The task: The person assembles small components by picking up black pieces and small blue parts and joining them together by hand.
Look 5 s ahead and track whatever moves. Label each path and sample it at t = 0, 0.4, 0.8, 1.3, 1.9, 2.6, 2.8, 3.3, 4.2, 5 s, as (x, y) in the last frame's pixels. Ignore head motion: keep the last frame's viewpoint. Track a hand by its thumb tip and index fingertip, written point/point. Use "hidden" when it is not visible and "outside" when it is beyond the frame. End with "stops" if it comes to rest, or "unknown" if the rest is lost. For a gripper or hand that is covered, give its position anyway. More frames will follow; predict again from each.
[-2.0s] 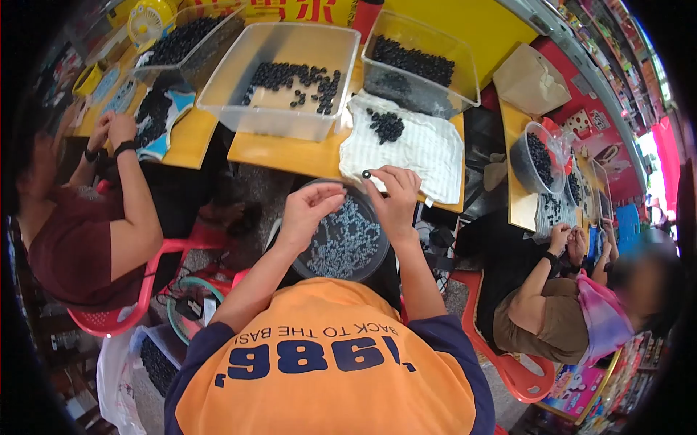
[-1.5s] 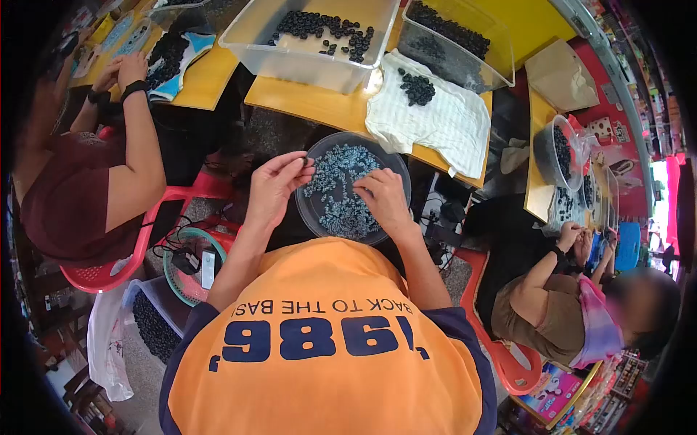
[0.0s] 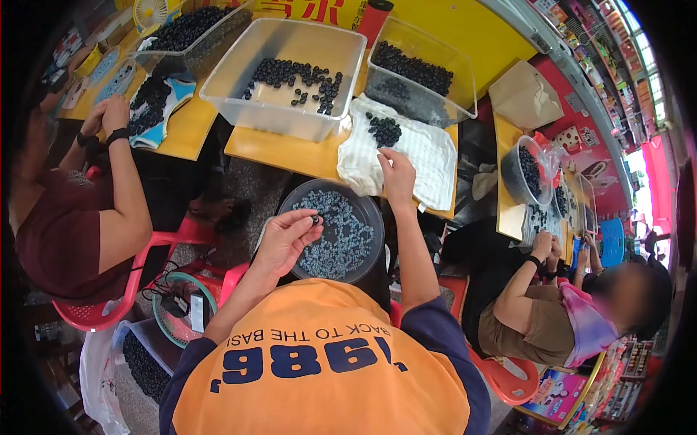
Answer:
small black round piece: (317, 220) (312, 222) (323, 206) (319, 209) (319, 211) (316, 233) (321, 231) (326, 219) (324, 227) hidden
small black round cap: hidden hidden (355, 193) (324, 209) (321, 211) (318, 233) (323, 231) (327, 220) (325, 227) hidden
left hand: (307, 220)/(313, 213) (301, 223)/(308, 214) (312, 208)/(320, 197) (310, 212)/(316, 199) (310, 217)/(316, 201) (312, 231)/(319, 201) (315, 230)/(322, 202) (316, 224)/(319, 213) (315, 229)/(311, 216) (319, 184)/(319, 174)
right hand: (383, 157)/(383, 152) (379, 149)/(378, 142) (355, 200)/(356, 182) (329, 215)/(330, 206) (323, 226)/(325, 206) (314, 242)/(311, 224) (318, 242)/(315, 223) (329, 228)/(333, 220) (322, 236)/(319, 219) (359, 208)/(361, 202)

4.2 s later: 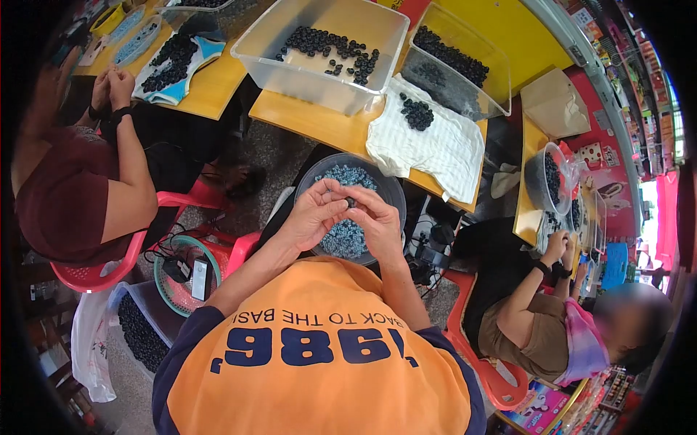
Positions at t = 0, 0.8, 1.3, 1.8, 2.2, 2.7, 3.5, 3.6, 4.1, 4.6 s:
small black round piece: hidden hidden hidden hidden hidden (435, 140) (318, 183) (303, 180) (299, 186) (296, 185)
left hand: (341, 204)/(338, 189) (352, 157)/(353, 147) (354, 109)/(359, 91) (316, 174)/(322, 166) (320, 180)/(325, 170) (334, 191)/(339, 185) (313, 186)/(313, 176) (299, 184)/(300, 174) (292, 187)/(294, 178) (287, 186)/(293, 175)
right hand: (348, 212)/(347, 193) (390, 187)/(393, 181) (420, 125)/(427, 112) (431, 145)/(437, 130) (448, 151)/(450, 147) (437, 147)/(445, 141) (362, 203)/(362, 187) (358, 206)/(356, 198) (354, 217)/(343, 211) (348, 210)/(348, 205)

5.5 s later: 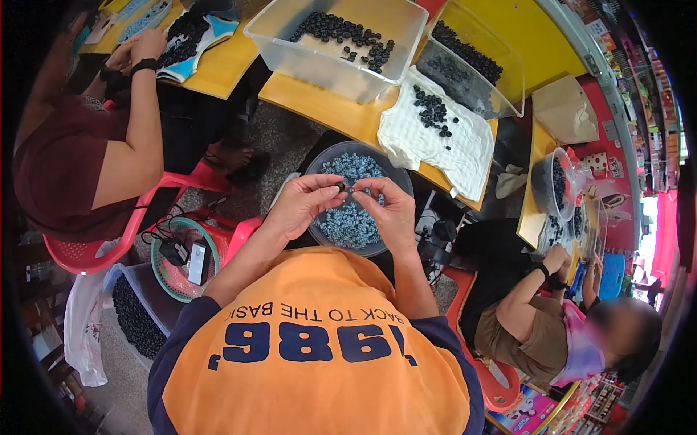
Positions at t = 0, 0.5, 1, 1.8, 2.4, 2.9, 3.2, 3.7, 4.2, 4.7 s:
small black round piece: (341, 187) (348, 182) (355, 177) (365, 162) (364, 182) hidden hidden hidden hidden hidden
small black round cap: (448, 148) (448, 148) (422, 153) (367, 166) (364, 186) hidden hidden hidden hidden hidden
small black round piece: hidden hidden hidden hidden hidden hidden hidden (449, 137) (448, 140) (377, 170)
left hand: (332, 187)/(339, 179) (336, 185)/(341, 178) (345, 174)/(351, 166) (356, 160)/(364, 153) (360, 174)/(368, 160) (363, 197)/(369, 182) (376, 134)/(381, 123) (374, 94)/(380, 84) (382, 161)/(387, 155) (368, 173)/(375, 163)
right hand: (358, 196)/(360, 189) (349, 199)/(353, 184) (455, 150)/(457, 145) (373, 171)/(377, 161) (366, 192)/(368, 174) (362, 208)/(363, 193) (423, 166)/(422, 156) (450, 145)/(453, 138) (450, 147)/(449, 140) (385, 180)/(383, 166)

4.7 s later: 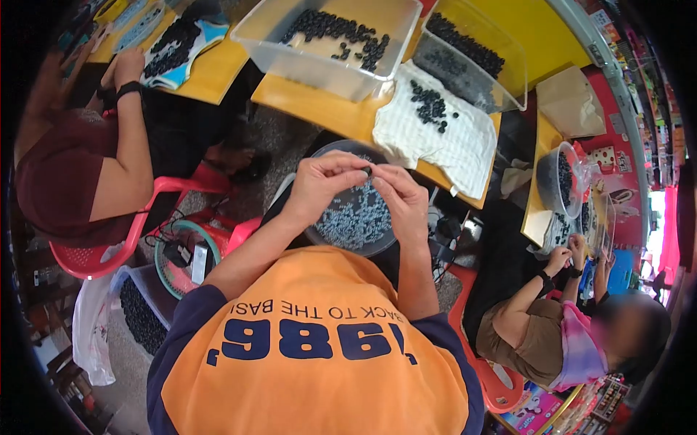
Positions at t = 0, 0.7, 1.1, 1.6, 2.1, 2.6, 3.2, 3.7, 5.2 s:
small black round piece: (367, 172) (272, 163) (293, 175) (315, 176) (329, 187) (331, 196) (341, 203) (340, 201) (354, 174)
small black round cap: hidden hidden hidden hidden hidden hidden hidden (447, 121) (357, 175)
left hand: (358, 175)/(364, 165) (263, 166)/(265, 156) (286, 176)/(289, 168) (307, 179)/(312, 170) (320, 189)/(324, 180) (324, 197)/(328, 189) (331, 199)/(340, 195) (333, 196)/(340, 193) (341, 173)/(346, 164)
right hand: (375, 182)/(373, 168) (362, 192)/(362, 187) (352, 194)/(354, 188) (350, 191)/(354, 185) (344, 198)/(348, 188) (338, 203)/(341, 195) (444, 135)/(443, 129) (451, 124)/(452, 120) (363, 182)/(363, 169)

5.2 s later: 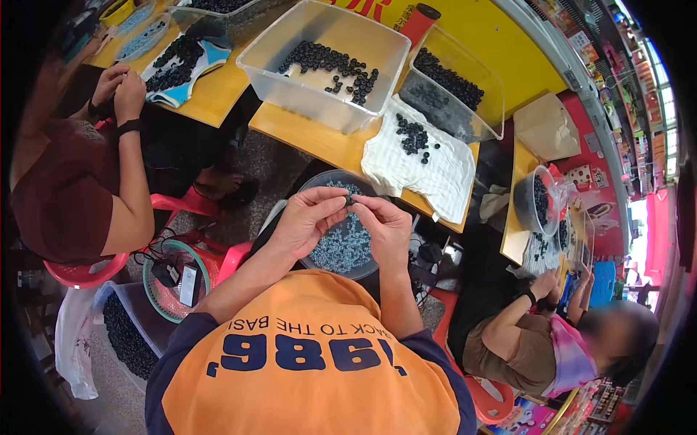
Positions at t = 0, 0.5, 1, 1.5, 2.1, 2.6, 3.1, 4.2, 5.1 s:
small black round piece: (348, 200) (345, 200) (345, 218) hidden hidden hidden hidden hidden hidden
small black round cap: (352, 201) (347, 201) (347, 218) hidden hidden hidden hidden hidden hidden
small black round piece: (424, 161) (424, 161) (424, 161) (424, 161) (408, 170) (352, 200) (355, 197) (300, 189) (312, 198)
left hand: (337, 199)/(341, 191) (335, 201)/(342, 192) (337, 217)/(340, 200) (348, 70)/(351, 58) (380, 183)/(385, 178) (346, 202)/(348, 198) (350, 202)/(352, 196) (292, 188)/(296, 182) (304, 197)/(309, 192)
right hand: (357, 208)/(356, 196) (349, 211)/(352, 197) (343, 223)/(340, 208) (430, 166)/(436, 161) (412, 176)/(410, 168) (358, 209)/(360, 199) (362, 204)/(363, 197) (343, 213)/(338, 208) (357, 208)/(353, 207)

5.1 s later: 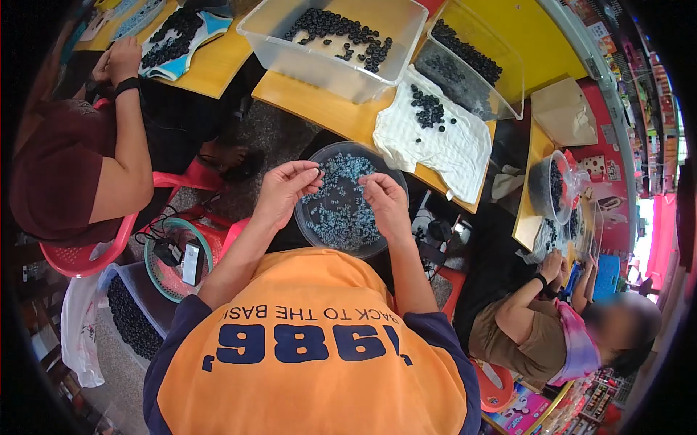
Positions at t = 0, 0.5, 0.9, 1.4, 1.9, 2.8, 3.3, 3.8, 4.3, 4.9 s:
small black round piece: (320, 172) (348, 187) (346, 194) (347, 187) (351, 187) (351, 171) (353, 179) (352, 179) (348, 191) (361, 188)
small black round cap: hidden hidden hidden hidden hidden (358, 174) (357, 180) (355, 180) (350, 192) (363, 190)
tiny blue part: (358, 181) (359, 186) (349, 196) hidden hidden hidden hidden hidden hidden hidden
left hand: (311, 171)/(316, 165) (337, 188)/(343, 181) (337, 195)/(342, 185) (339, 188)/(344, 182) (340, 185)/(347, 178) (340, 170)/(347, 161) (342, 178)/(348, 169) (343, 179)/(350, 171) (342, 185)/(350, 169) (354, 186)/(357, 173)
right hand: (368, 183)/(364, 182) (369, 191)/(364, 183) (355, 201)/(356, 196) (348, 199)/(350, 189) (431, 142)/(432, 135) (363, 181)/(363, 172) (358, 188)/(360, 181) (358, 190)/(359, 184) (350, 200)/(354, 181) (362, 197)/(368, 182)

